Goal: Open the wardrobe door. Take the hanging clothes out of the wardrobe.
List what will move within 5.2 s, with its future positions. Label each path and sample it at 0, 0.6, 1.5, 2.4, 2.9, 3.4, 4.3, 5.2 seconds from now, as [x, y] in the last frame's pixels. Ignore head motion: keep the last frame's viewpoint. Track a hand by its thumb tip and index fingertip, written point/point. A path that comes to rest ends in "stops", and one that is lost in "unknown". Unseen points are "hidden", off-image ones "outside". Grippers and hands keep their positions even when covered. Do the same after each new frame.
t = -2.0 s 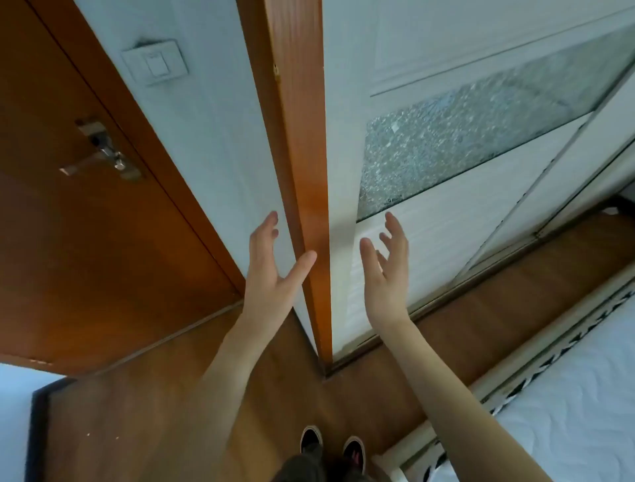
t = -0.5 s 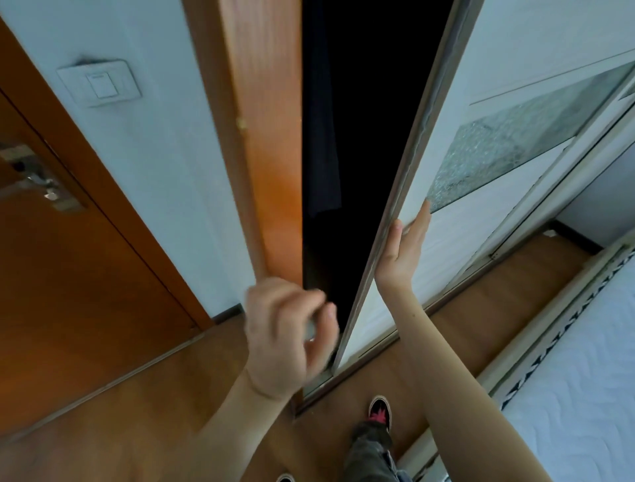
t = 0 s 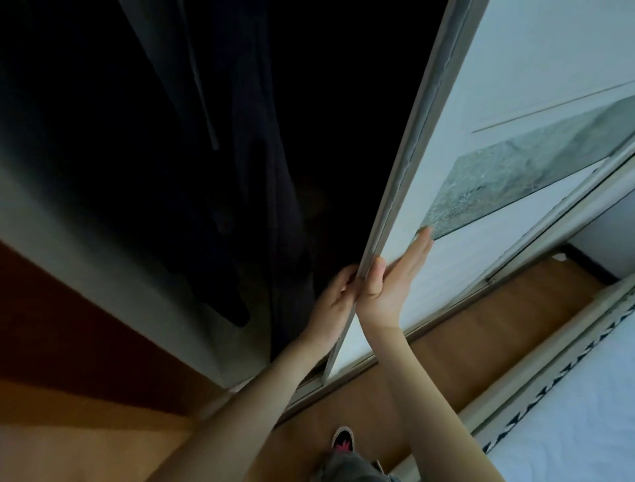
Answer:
white sliding wardrobe door: [516, 174] outside outside hidden hidden hidden outside outside
black Li-Ning T-shirt on a blue hanger: [129, 189] [129, 189] [129, 189] [129, 189] [126, 144] [124, 93] [228, 291] outside
black trousers on a purple hanger: hidden hidden hidden [243, 27] [248, 60] [258, 24] [357, 242] hidden
left hand: [361, 278]/[373, 268] [467, 226]/[472, 222] [518, 199]/[511, 201] unknown
right hand: [381, 250]/[422, 232] [499, 197]/[520, 187] [544, 178]/[565, 167] outside outside outside [325, 74]/[318, 78] unknown

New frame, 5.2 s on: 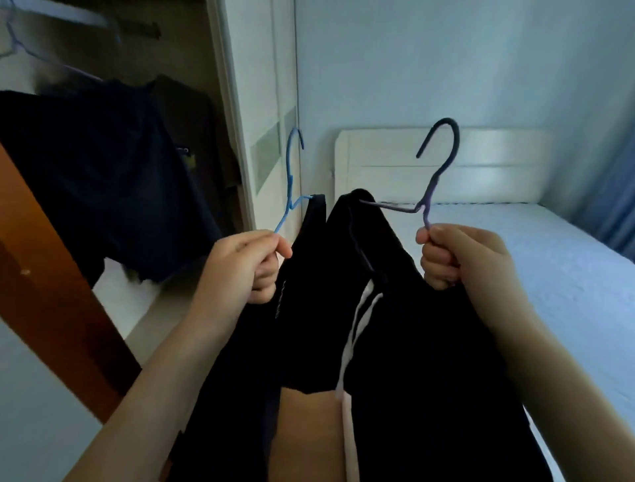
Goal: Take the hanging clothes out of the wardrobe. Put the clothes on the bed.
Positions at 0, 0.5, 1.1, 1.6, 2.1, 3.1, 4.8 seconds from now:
black Li-Ning T-shirt on a blue hanger: [253, 383] outside outside outside outside hidden outside
black trousers on a purple hanger: [427, 383] outside hidden hidden outside hidden hidden
left hand: [272, 238]/[286, 257] outside outside outside outside unknown
right hand: [428, 234]/[421, 243] outside unknown

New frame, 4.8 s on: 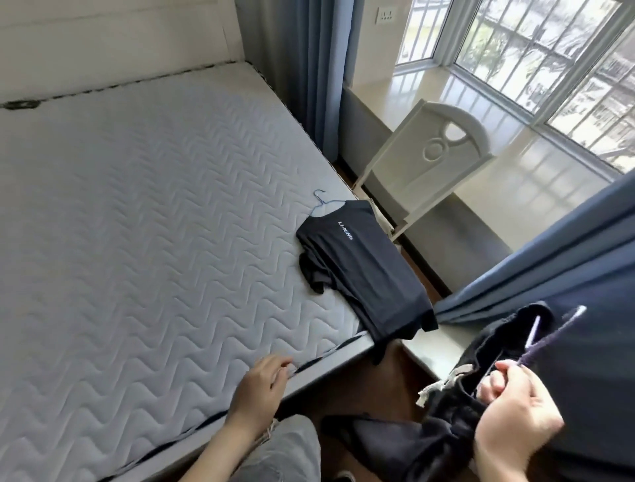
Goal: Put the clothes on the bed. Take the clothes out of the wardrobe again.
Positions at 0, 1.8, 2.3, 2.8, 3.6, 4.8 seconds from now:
black trousers on a purple hanger: hidden [286, 283] [271, 291] [247, 296] [247, 296] hidden

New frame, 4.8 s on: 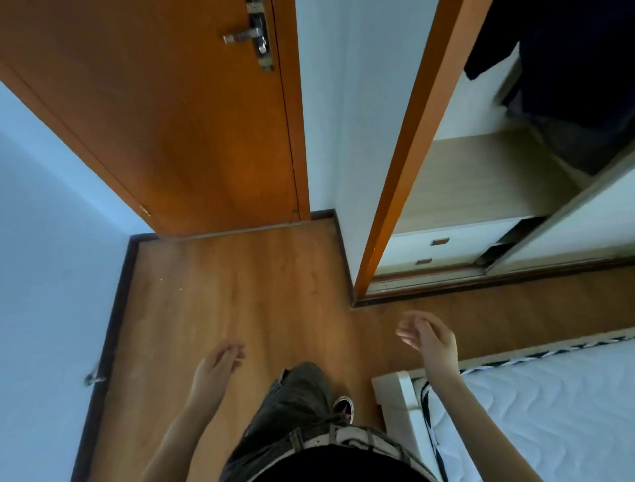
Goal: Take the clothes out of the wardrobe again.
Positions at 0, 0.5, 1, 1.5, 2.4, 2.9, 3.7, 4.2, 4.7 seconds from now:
navy shorts on a purple hanger: [566, 55] [566, 55] [566, 55] [566, 55] outside outside [539, 86] [537, 159] [501, 237]
gray-brown T-shirt on a blue hanger: [575, 144] [575, 144] [575, 144] [575, 144] outside outside [602, 130] [604, 216] [519, 358]
left hand: [234, 348]/[246, 350] [332, 222]/[337, 231] [490, 183]/[494, 190] outside outside outside outside [616, 80]/[609, 95] [576, 158]/[552, 169]
right hand: [417, 323]/[405, 318] [449, 252]/[438, 246] [558, 237]/[548, 233] outside outside outside outside outside outside

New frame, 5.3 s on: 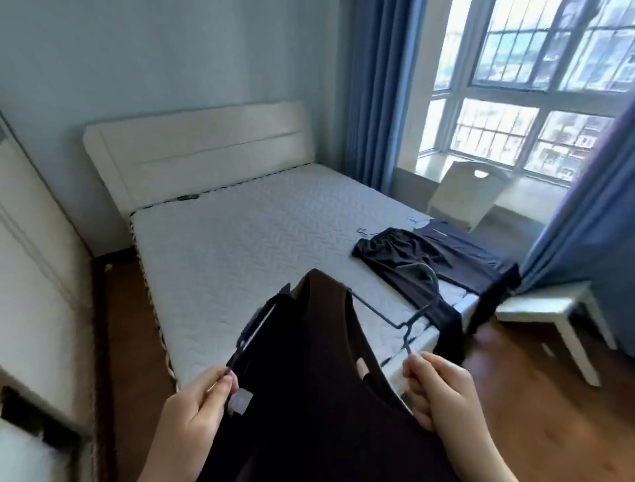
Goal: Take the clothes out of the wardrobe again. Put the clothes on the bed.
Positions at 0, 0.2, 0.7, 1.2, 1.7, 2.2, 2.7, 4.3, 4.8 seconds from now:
navy shorts on a purple hanger: [263, 398] [356, 398] [435, 301] [408, 268] [398, 266] [373, 269] [348, 301] [349, 308] [349, 308]
gray-brown T-shirt on a blue hanger: [342, 412] [467, 421] [548, 342] [518, 268] [487, 256] [437, 239] [404, 254] [486, 290] [410, 329]
left hand: [229, 379]/[239, 395] [331, 336]/[342, 350] [419, 250]/[423, 260] [385, 237]/[387, 242] [367, 237]/[370, 243] [343, 236]/[344, 241] [313, 264]/[315, 270] [469, 450]/[459, 442] unknown
right hand: [408, 360]/[409, 382] [538, 355]/[541, 378] [591, 294]/[582, 304] [539, 240]/[531, 248] [495, 225]/[493, 229] [428, 228]/[425, 229] [388, 252]/[385, 254] [474, 264]/[484, 269] unknown

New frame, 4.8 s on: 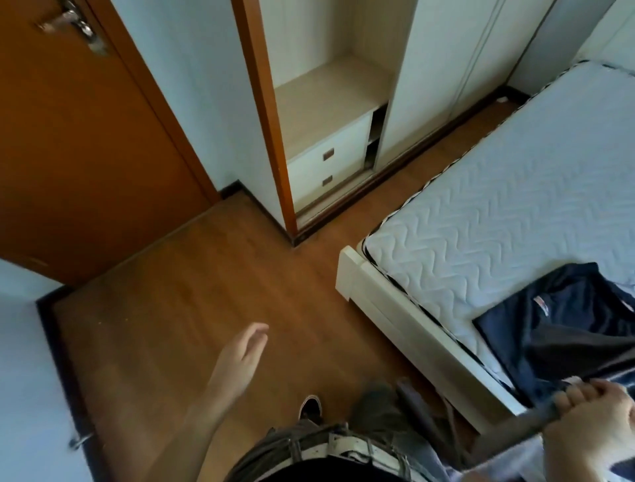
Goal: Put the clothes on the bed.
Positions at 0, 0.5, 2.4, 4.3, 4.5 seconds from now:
gray-brown T-shirt on a blue hanger: [561, 398] [460, 301] [465, 264] [456, 247] [456, 247]

